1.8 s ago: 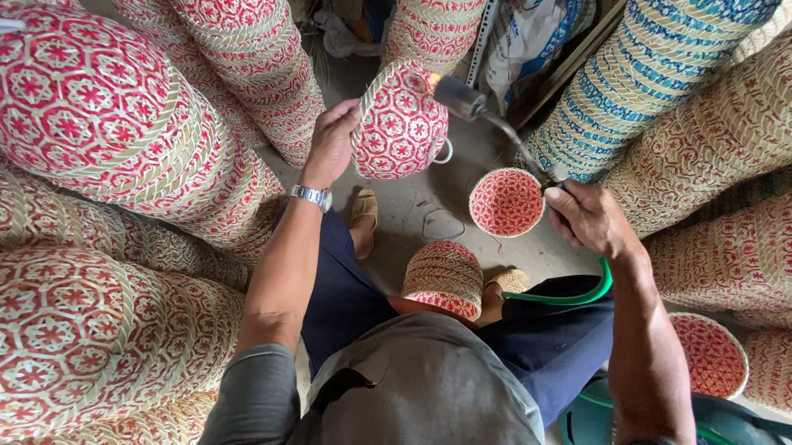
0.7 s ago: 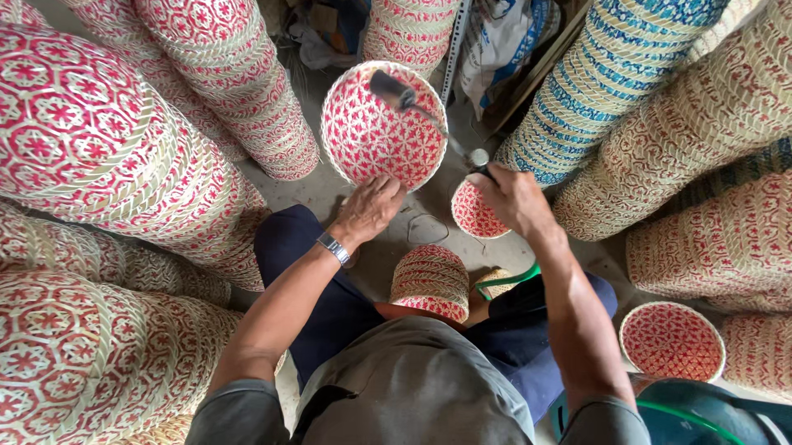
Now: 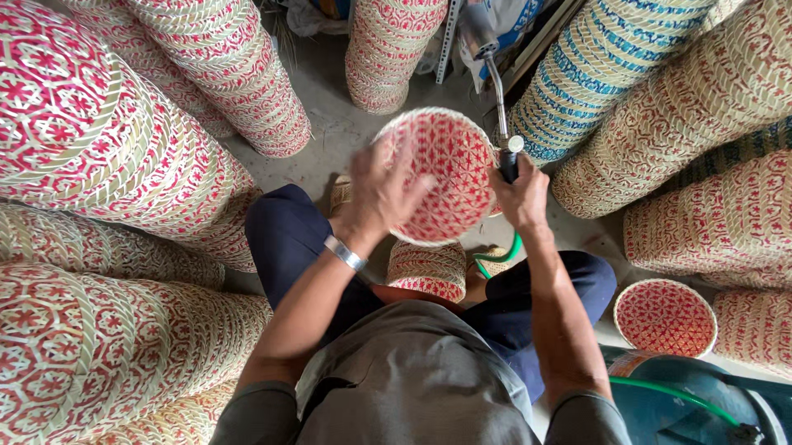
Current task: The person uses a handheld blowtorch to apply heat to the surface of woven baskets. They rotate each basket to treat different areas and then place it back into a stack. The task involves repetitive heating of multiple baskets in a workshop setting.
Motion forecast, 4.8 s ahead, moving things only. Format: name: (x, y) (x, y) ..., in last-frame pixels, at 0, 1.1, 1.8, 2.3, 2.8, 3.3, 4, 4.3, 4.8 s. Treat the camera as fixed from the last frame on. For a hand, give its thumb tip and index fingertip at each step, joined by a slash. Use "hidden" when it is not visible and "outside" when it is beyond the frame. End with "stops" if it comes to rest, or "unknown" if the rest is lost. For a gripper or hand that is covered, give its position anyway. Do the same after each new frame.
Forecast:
gas blowtorch with green hose: (500, 99) (423, 167) (444, 157) (464, 139) (477, 131) (482, 118) (476, 119) (466, 129) (450, 148)
pink patterned woven basket with loop: (436, 176) (352, 95) (331, 90) (343, 91) (360, 86) (382, 106) (402, 122) stops
left hand: (432, 186)/(411, 137) (345, 157)/(326, 142) (336, 156)/(314, 138) (328, 152)/(317, 133) (318, 122)/(309, 103) (332, 124)/(335, 109) (371, 157)/(357, 140) (376, 165)/(358, 150) (386, 173)/(377, 160)
right hand: (494, 168)/(504, 171) (450, 206)/(460, 199) (471, 210)/(481, 213) (491, 190)/(499, 213) (504, 187)/(511, 214) (504, 172)/(507, 193) (479, 179)/(481, 193) (475, 188)/(476, 198) (467, 196)/(472, 202)

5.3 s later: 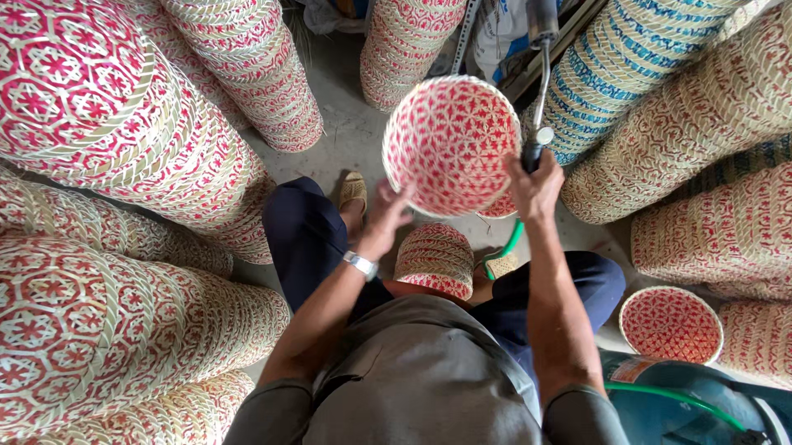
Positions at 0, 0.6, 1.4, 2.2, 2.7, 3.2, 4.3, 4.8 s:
gas blowtorch with green hose: (544, 84) (590, 87) (447, 160) (460, 140) (527, 139) (520, 141) (489, 117) (504, 111)
pink patterned woven basket with loop: (452, 146) (441, 146) (378, 102) (398, 125) (343, 32) outside hidden hidden
short stack of nested red woven baskets: (434, 261) (434, 261) (434, 261) (434, 261) (434, 261) (434, 261) (434, 261) (443, 242)
left hand: (408, 186)/(396, 175) (378, 168)/(389, 155) (360, 165)/(341, 146) (370, 172)/(371, 159) (335, 93)/(325, 74) outside (413, 207)/(408, 194) (449, 258)/(434, 231)
right hand: (511, 154)/(521, 164) (584, 162)/(569, 185) (476, 212)/(485, 204) (497, 194)/(502, 196) (544, 199)/(541, 224) (538, 192)/(534, 208) (501, 164)/(509, 174) (515, 163)/(522, 168)

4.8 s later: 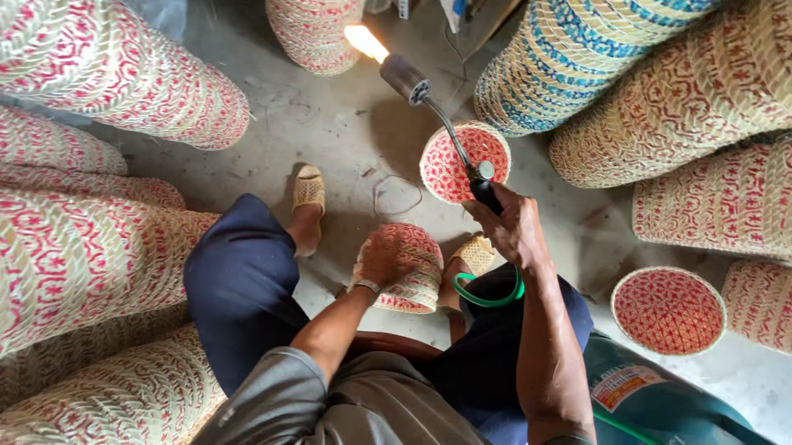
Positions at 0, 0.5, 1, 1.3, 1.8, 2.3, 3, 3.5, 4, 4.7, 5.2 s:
gas blowtorch with green hose: (449, 127) (467, 120) (471, 125) (476, 122) (478, 122) (460, 127) (498, 162) (454, 214) (470, 218) (447, 237) (418, 255)
pink patterned woven basket with loop: hidden hidden hidden hidden hidden (420, 185) (357, 164) (256, 171) (207, 147) (199, 87) (204, 57)
short stack of nested red woven baskets: (401, 267) (395, 256) (379, 253) (396, 234) (439, 166) (481, 181) (454, 255) stops
left hand: (417, 263)/(397, 231) (395, 265)/(367, 235) (366, 250)/(342, 244) (374, 230)/(374, 226) (430, 170)/(423, 177) (410, 177)/(411, 181) (330, 177)/(328, 172) (166, 150)/(183, 165) (34, 155)/(83, 165) (44, 135)/(87, 93) (83, 125)/(118, 83)
right hand: (468, 205)/(478, 204) (479, 202)/(489, 194) (484, 202)/(494, 199) (488, 198)/(498, 197) (475, 195)/(496, 193) (428, 197)/(469, 182) (489, 228)/(503, 238) (500, 308)/(515, 306) (513, 323)/(530, 323) (493, 326)/(507, 325) (462, 338)/(480, 329)

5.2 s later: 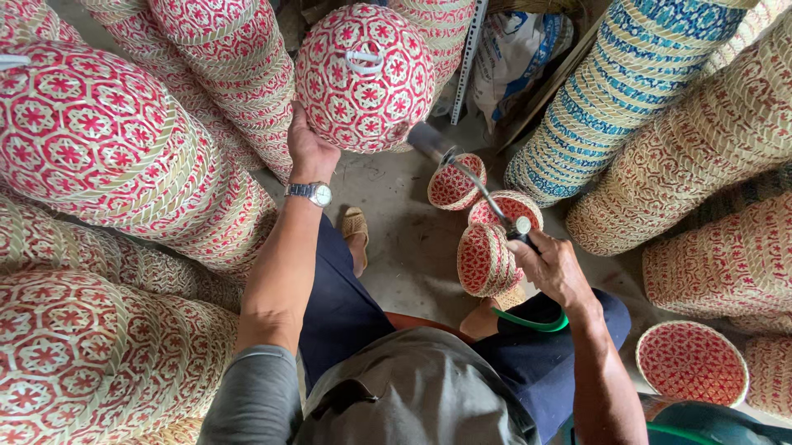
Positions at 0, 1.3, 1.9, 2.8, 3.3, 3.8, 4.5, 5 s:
gas blowtorch with green hose: (480, 187) (508, 163) (502, 174) (461, 152) (467, 153) (490, 142) (457, 139) (522, 125)
pink patterned woven basket with loop: (365, 78) (371, 101) (356, 94) (342, 112) (327, 99) (359, 112) (395, 138) (430, 158)
left hand: (292, 102)/(314, 86) (319, 95)/(327, 114) (287, 110)/(299, 105) (358, 153)/(358, 141) (350, 174)/(358, 154) (361, 191)/(365, 180) (391, 210)/(396, 198) (449, 233)/(451, 216)
right hand: (509, 246)/(521, 249) (529, 222)/(539, 231) (537, 225)/(543, 244) (493, 212)/(505, 206) (498, 208)/(513, 200) (520, 194)/(526, 194) (482, 196)/(496, 195) (485, 192)/(495, 202)

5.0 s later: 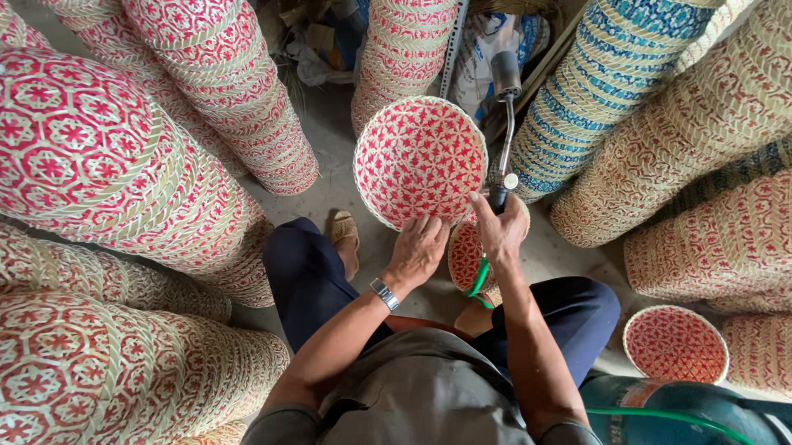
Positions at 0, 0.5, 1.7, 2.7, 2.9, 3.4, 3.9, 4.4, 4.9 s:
gas blowtorch with green hose: (510, 130) (517, 135) (457, 182) (450, 159) (454, 154) (471, 161) (455, 147) (512, 188) (492, 162)
pink patterned woven basket with loop: (421, 163) (456, 225) (386, 177) (372, 165) (369, 163) (357, 153) (356, 143) (329, 127) (339, 123)
left hand: (441, 237)/(443, 220) (409, 198)/(387, 164) (357, 209)/(344, 191) (347, 206)/(340, 191) (341, 200)/(335, 189) (322, 187)/(309, 163) (321, 177)/(307, 156) (320, 183)/(314, 164) (327, 181)/(314, 158)
right hand: (476, 196)/(486, 205) (509, 207)/(525, 212) (482, 235)/(496, 235) (476, 211)/(483, 234) (476, 203)/(482, 227) (494, 211)/(501, 237) (490, 201)/(500, 226) (533, 239)/(535, 266) (509, 221)/(509, 243)

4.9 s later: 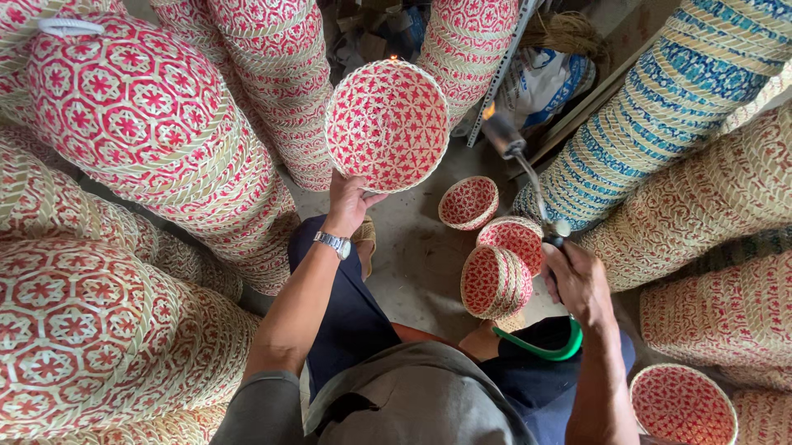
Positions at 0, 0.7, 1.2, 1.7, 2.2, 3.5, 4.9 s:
gas blowtorch with green hose: (536, 185) (473, 194) (463, 202) (497, 193) (511, 182) (502, 175) (496, 232)
pink patterned woven basket with loop: (387, 126) (418, 134) (406, 120) (391, 118) (397, 125) (405, 152) (390, 154)
left hand: (366, 179)/(357, 155) (389, 185)/(365, 162) (381, 179)/(354, 156) (380, 176)/(358, 161) (372, 174)/(356, 154) (377, 179)/(362, 165) (362, 191)/(356, 176)
right hand: (544, 246)/(540, 267) (490, 241)/(497, 243) (488, 253)/(494, 250) (512, 255)/(526, 258) (529, 241)/(536, 254) (500, 202)/(505, 208) (527, 277)/(536, 298)

